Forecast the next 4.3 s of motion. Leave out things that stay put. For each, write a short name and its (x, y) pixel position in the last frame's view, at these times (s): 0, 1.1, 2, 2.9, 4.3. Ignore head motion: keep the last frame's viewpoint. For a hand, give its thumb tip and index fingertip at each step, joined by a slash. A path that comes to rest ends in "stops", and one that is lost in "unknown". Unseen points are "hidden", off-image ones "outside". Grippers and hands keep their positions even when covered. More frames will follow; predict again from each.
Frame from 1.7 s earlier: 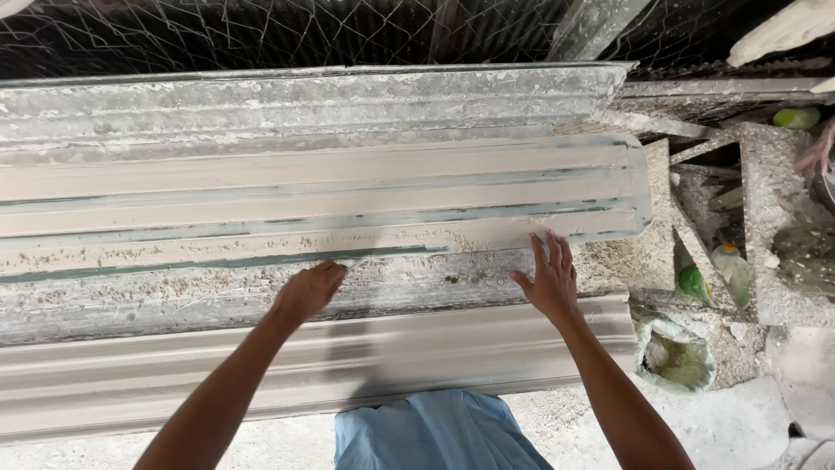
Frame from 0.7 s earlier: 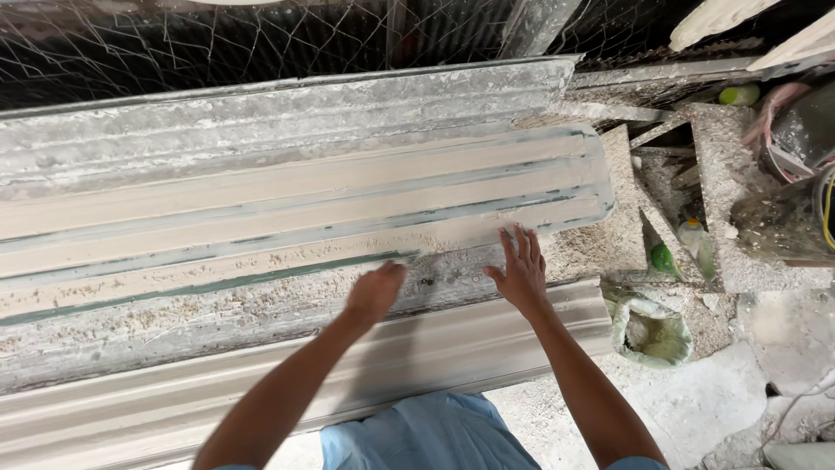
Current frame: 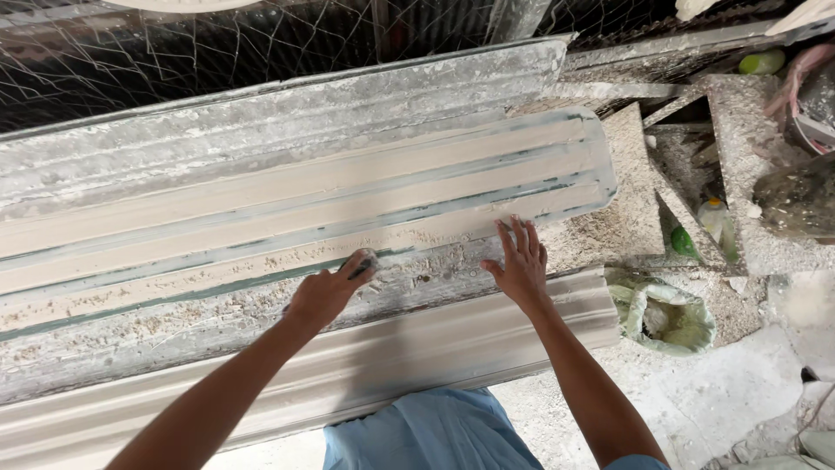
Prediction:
metal putty scraper with purple and yellow handle: (352, 272) (405, 251) (419, 247) (475, 231) (396, 264)
left hand: (346, 288)/(375, 269) (381, 269)/(412, 257) (411, 268)/(436, 252) (463, 247)/(487, 242) (404, 269)/(402, 267)
right hand: (480, 262)/(499, 221) (477, 264)/(494, 222) (479, 264)/(497, 222) (503, 258)/(538, 209) (584, 219)/(612, 185)

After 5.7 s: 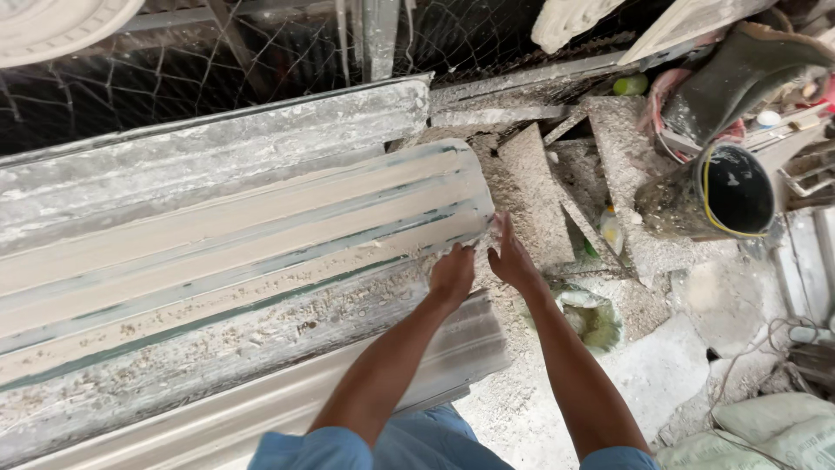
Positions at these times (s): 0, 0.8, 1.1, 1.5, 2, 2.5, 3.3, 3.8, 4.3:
metal putty scraper with purple and yellow handle: (462, 253) (286, 308) (345, 280) (284, 300) (341, 276) (371, 268) (425, 258) (412, 255) (444, 249)
left hand: (464, 258)/(465, 257) (259, 330)/(305, 307) (328, 301)/(361, 283) (276, 318)/(315, 299) (327, 298)/(360, 280) (361, 284)/(388, 271) (415, 275)/(433, 264) (401, 274)/(421, 262) (447, 261)/(461, 250)
right hand: (487, 248)/(509, 207) (485, 226)/(480, 229) (484, 229)/(479, 235) (483, 229)/(478, 235) (481, 227)/(477, 234) (481, 225)/(478, 232) (482, 227)/(479, 235) (482, 227)/(481, 235) (515, 240)/(515, 250)

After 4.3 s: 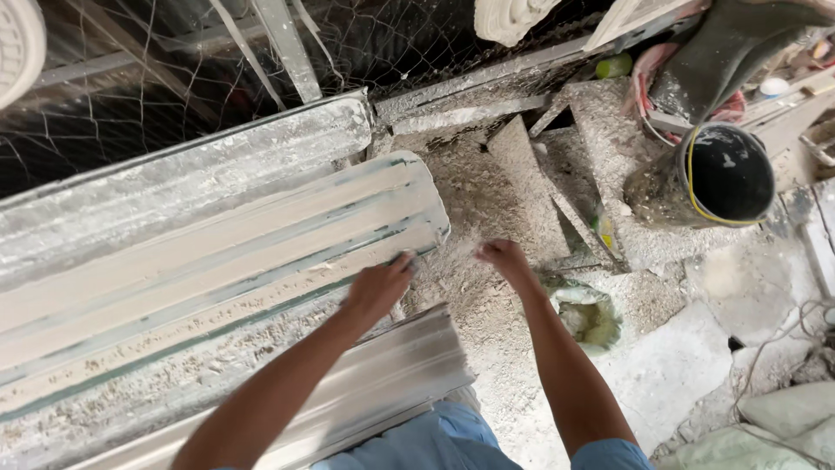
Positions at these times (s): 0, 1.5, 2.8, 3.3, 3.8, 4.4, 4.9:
metal putty scraper with purple and yellow handle: (397, 264) (429, 244) (409, 180) (424, 223) (425, 211) (407, 165) (416, 198)
left hand: (400, 276)/(414, 263) (445, 256)/(433, 234) (425, 193)/(417, 185) (434, 225)/(423, 205) (437, 200)/(428, 192) (428, 184)/(422, 177) (429, 205)/(424, 186)
right hand: (477, 246)/(479, 256) (453, 243)/(443, 238) (437, 231)/(434, 240) (439, 232)/(434, 239) (438, 231)/(432, 237) (440, 235)/(437, 240) (443, 240)/(435, 243)

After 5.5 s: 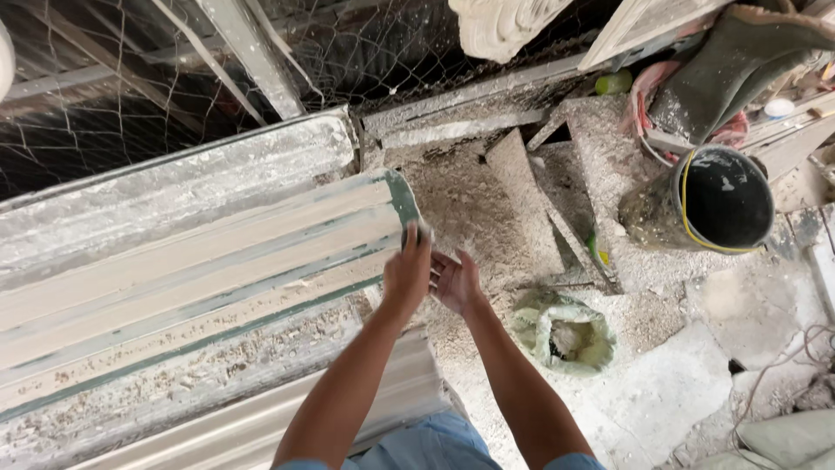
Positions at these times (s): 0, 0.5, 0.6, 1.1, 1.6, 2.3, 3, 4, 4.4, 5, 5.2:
metal putty scraper with purple and yellow handle: (412, 239) (400, 205) (404, 243) (398, 279) (418, 275) (311, 377) outside outside outside outside outside
left hand: (417, 264)/(418, 243) (412, 225)/(409, 211) (416, 252)/(411, 234) (397, 299)/(414, 268) (411, 304)/(429, 275) (314, 368)/(311, 347) outside outside outside outside outside
right hand: (457, 247)/(422, 253) (464, 248)/(427, 251) (469, 245)/(428, 247) (465, 237)/(429, 234) (471, 240)/(458, 241) (465, 272)/(464, 246) outside outside outside outside outside

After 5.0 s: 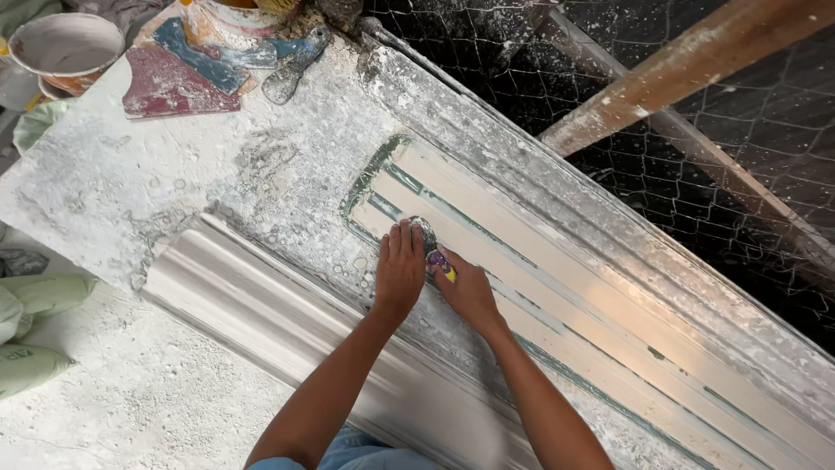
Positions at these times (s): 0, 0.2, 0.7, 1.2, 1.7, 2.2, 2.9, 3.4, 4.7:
metal putty scraper with purple and yellow handle: (429, 248) (414, 230) (400, 223) (402, 231) (396, 228) (403, 236) (405, 227) (388, 225) (362, 212)
left hand: (419, 257)/(413, 226) (403, 237)/(394, 209) (398, 234)/(383, 204) (393, 237)/(380, 205) (390, 236)/(375, 200) (395, 244)/(385, 208) (405, 246)/(414, 212) (351, 221)/(398, 237) (365, 229)/(392, 244)
right hand: (436, 269)/(442, 248) (417, 249)/(421, 225) (407, 243)/(409, 221) (399, 245)/(407, 222) (397, 246)/(403, 225) (401, 251)/(411, 229) (394, 318)/(401, 285) (535, 353)/(550, 334) (537, 355)/(552, 335)

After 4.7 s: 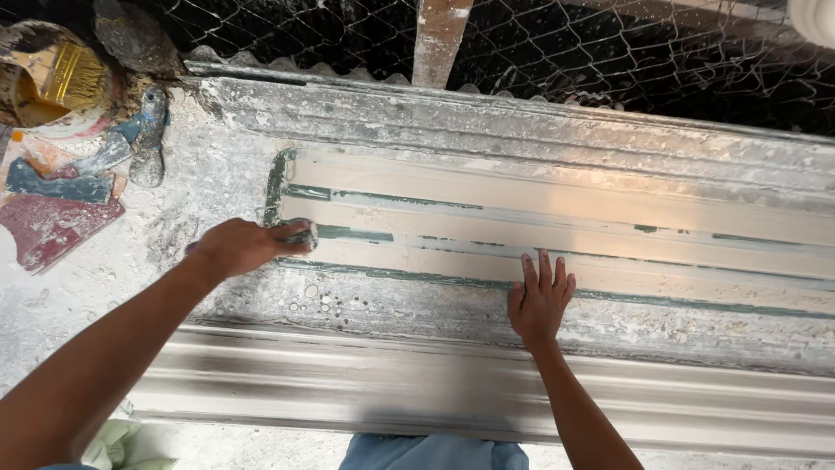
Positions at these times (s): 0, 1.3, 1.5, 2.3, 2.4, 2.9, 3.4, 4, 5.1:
metal putty scraper with purple and yellow handle: (284, 236) (372, 247) (313, 238) (306, 236) (313, 235) (417, 250) (422, 250) (411, 249) (444, 248)
left hand: (296, 251)/(331, 250) (340, 253)/(389, 261) (309, 246)/(362, 254) (301, 244)/(345, 249) (303, 243)/(351, 252) (430, 263)/(416, 258) (398, 262)/(434, 272) (400, 258)/(431, 268) (446, 264)/(465, 268)
right hand: (520, 283)/(526, 257) (522, 286)/(529, 258) (522, 285)/(529, 259) (523, 286)/(530, 259) (525, 286)/(531, 260) (528, 287)/(534, 261) (531, 290)/(535, 265) (569, 294)/(584, 267) (607, 295)/(619, 272)

